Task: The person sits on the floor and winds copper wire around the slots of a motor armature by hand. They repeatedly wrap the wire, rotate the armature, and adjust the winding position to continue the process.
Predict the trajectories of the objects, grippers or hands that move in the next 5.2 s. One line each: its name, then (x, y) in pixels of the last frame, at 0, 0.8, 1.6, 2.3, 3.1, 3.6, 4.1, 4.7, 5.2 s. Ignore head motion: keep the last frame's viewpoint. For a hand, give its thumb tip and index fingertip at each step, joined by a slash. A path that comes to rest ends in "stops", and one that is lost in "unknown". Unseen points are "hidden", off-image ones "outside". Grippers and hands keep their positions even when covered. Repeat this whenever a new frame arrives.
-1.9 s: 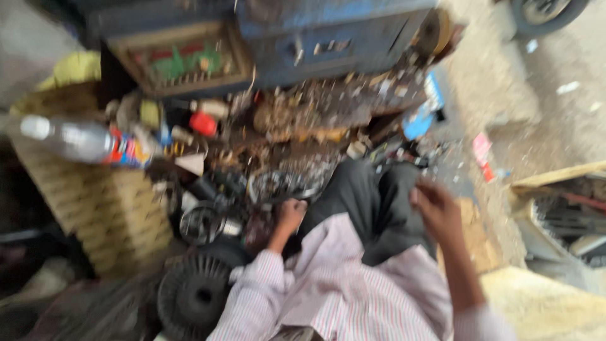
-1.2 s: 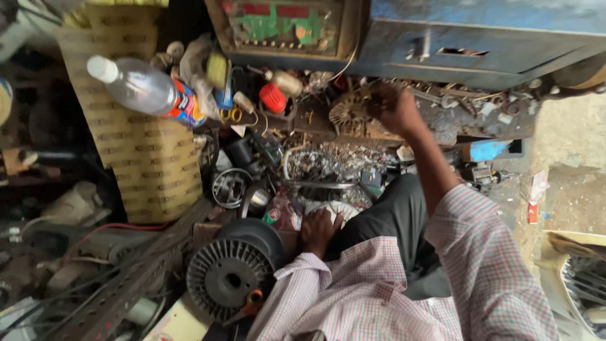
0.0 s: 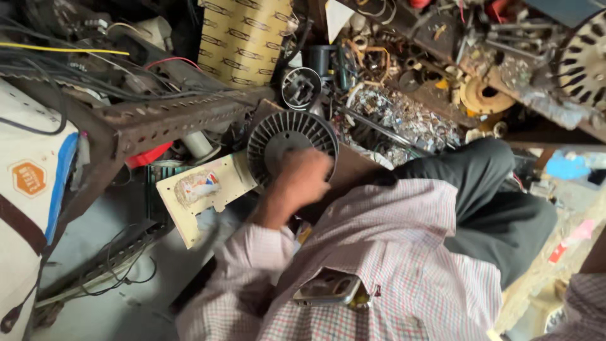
slotted motor armature with shaft: (589, 64) (542, 84) outside outside outside outside outside (474, 210) (484, 220)
black ribbed plastic spool: (291, 152) (291, 152) (291, 152) (291, 152) (291, 152) (298, 174) (401, 176) (458, 203) (458, 203)
orange-handled scissors: hidden hidden hidden (289, 153) (249, 142) (225, 147) (311, 122) (436, 161) (393, 157)
left hand: (329, 175)/(327, 176) (326, 153)/(321, 128) unknown
right hand: (582, 71)/(581, 61) (601, 76)/(585, 64) outside outside outside outside outside (478, 218)/(486, 201) (479, 227)/(487, 206)

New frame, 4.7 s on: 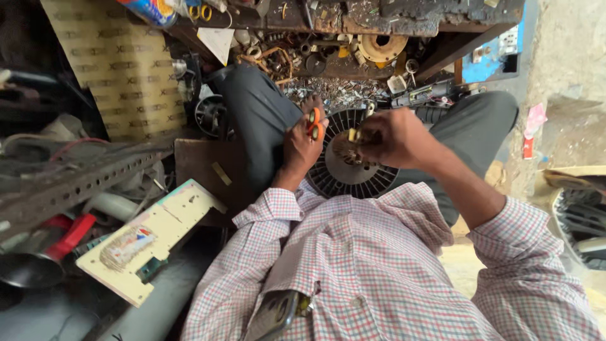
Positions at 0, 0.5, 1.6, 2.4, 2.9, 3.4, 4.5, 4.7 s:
slotted motor armature with shaft: (356, 147) (363, 152) (381, 135) (379, 122) (377, 142) (380, 134) (373, 138) (375, 136)
orange-handled scissors: (313, 124) (279, 141) hidden hidden hidden hidden hidden hidden
left hand: (326, 121)/(316, 119) (290, 126)/(283, 130) (375, 145)/(372, 129) (364, 132)/(362, 113) (353, 146)/(351, 133) (370, 146)/(372, 131) (372, 137)/(370, 132) (366, 157)/(361, 152)
right hand: (365, 152)/(365, 135) (366, 159)/(362, 138) (390, 143)/(399, 132) (394, 136)/(409, 116) (400, 157)/(401, 144) (375, 127)/(358, 131) (390, 105)/(386, 93) (382, 118)/(376, 110)

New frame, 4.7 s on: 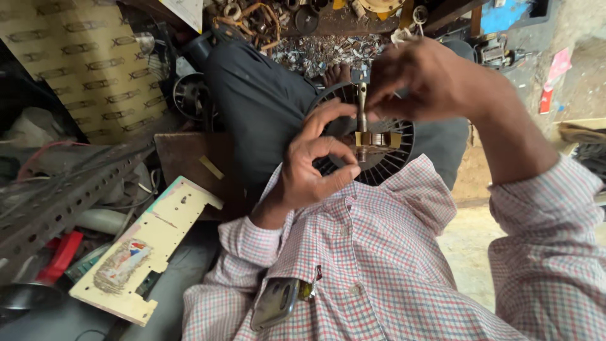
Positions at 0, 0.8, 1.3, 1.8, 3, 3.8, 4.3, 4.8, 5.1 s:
slotted motor armature with shaft: (367, 142) (360, 145) (364, 150) (372, 133) (371, 128) (368, 137) (366, 140) (357, 155) (303, 120)
left hand: (357, 169)/(351, 162) (373, 114)/(367, 110) (395, 128)/(373, 113) (356, 132)/(350, 133) (360, 132)/(356, 130) (367, 167)/(369, 145) (346, 144)/(338, 138) (341, 159)/(341, 143) (289, 134)/(280, 116)
right hand: (376, 116)/(368, 106) (396, 176)/(391, 170) (399, 94)/(403, 92) (389, 88)/(384, 81) (379, 90)/(377, 83) (397, 143)/(389, 138) (382, 95)/(385, 88) (392, 87)/(393, 74) (381, 93)/(379, 85)

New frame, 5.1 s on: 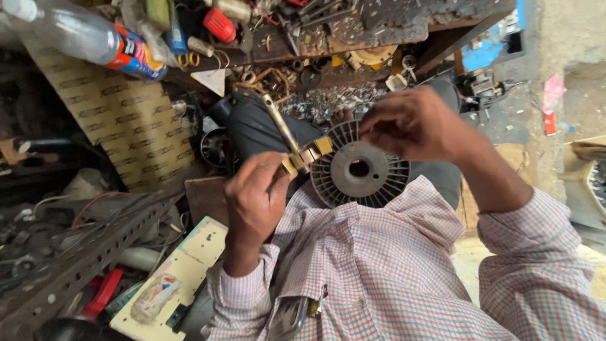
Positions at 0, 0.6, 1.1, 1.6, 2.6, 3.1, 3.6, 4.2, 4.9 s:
slotted motor armature with shaft: (303, 159) (342, 176) (362, 171) (370, 168) (368, 164) (363, 170) (378, 171) (373, 168) (374, 163)
left hand: (293, 171)/(284, 157) (332, 181)/(328, 167) (352, 181)/(348, 166) (363, 179)/(364, 168) (359, 170)/(352, 169) (357, 188)/(354, 185) (370, 174)/(365, 168) (371, 181)/(373, 176) (363, 187)/(358, 183)
right hand: (367, 134)/(364, 127) (392, 95)/(394, 95) (386, 130)/(364, 117) (374, 145)/(371, 141) (388, 135)/(385, 132) (379, 165)/(376, 160) (401, 192)/(397, 182) (396, 185)/(401, 183) (389, 145)/(386, 143)

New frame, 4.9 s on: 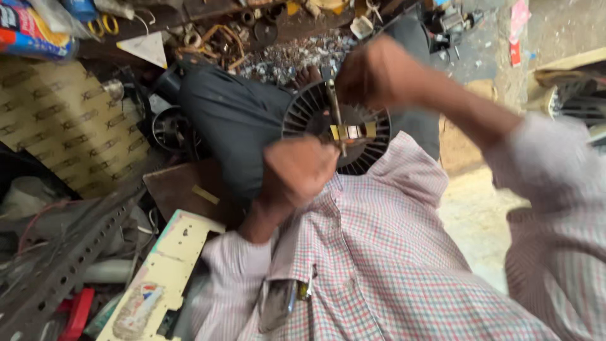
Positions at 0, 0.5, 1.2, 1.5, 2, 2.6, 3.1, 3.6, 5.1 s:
left hand: (336, 164)/(330, 160) (341, 165)/(340, 158) (338, 158)/(333, 155) (352, 110)/(345, 101) (334, 121)/(331, 112) (348, 128)/(346, 120) (340, 167)/(335, 159) (338, 149)/(315, 106) (340, 139)/(337, 130)
right hand: (359, 110)/(355, 108) (363, 138)/(359, 136) (357, 112)/(351, 109) (375, 165)/(375, 166) (399, 89)/(397, 86) (375, 63)/(371, 60) (351, 75)/(348, 69) (365, 67)/(368, 59) (354, 142)/(368, 134)

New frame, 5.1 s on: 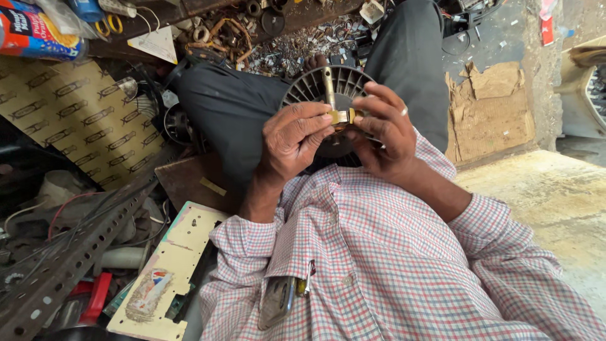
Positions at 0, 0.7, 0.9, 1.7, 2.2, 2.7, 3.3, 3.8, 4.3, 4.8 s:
left hand: (334, 129)/(329, 119) (276, 81)/(276, 70) (343, 79)/(329, 80) (329, 150)/(321, 152) (332, 136)/(336, 128) (355, 97)/(350, 87) (345, 106)/(337, 102) (352, 96)/(340, 87) (354, 101)/(343, 90) (308, 94)/(303, 96)
right hand: (349, 130)/(362, 122) (345, 105)/(336, 108) (372, 75)/(370, 69) (352, 102)/(342, 93) (363, 142)/(359, 146) (378, 154)/(373, 151) (374, 152)/(375, 150) (388, 137)/(389, 136) (384, 100)/(365, 93) (348, 70)/(347, 64)

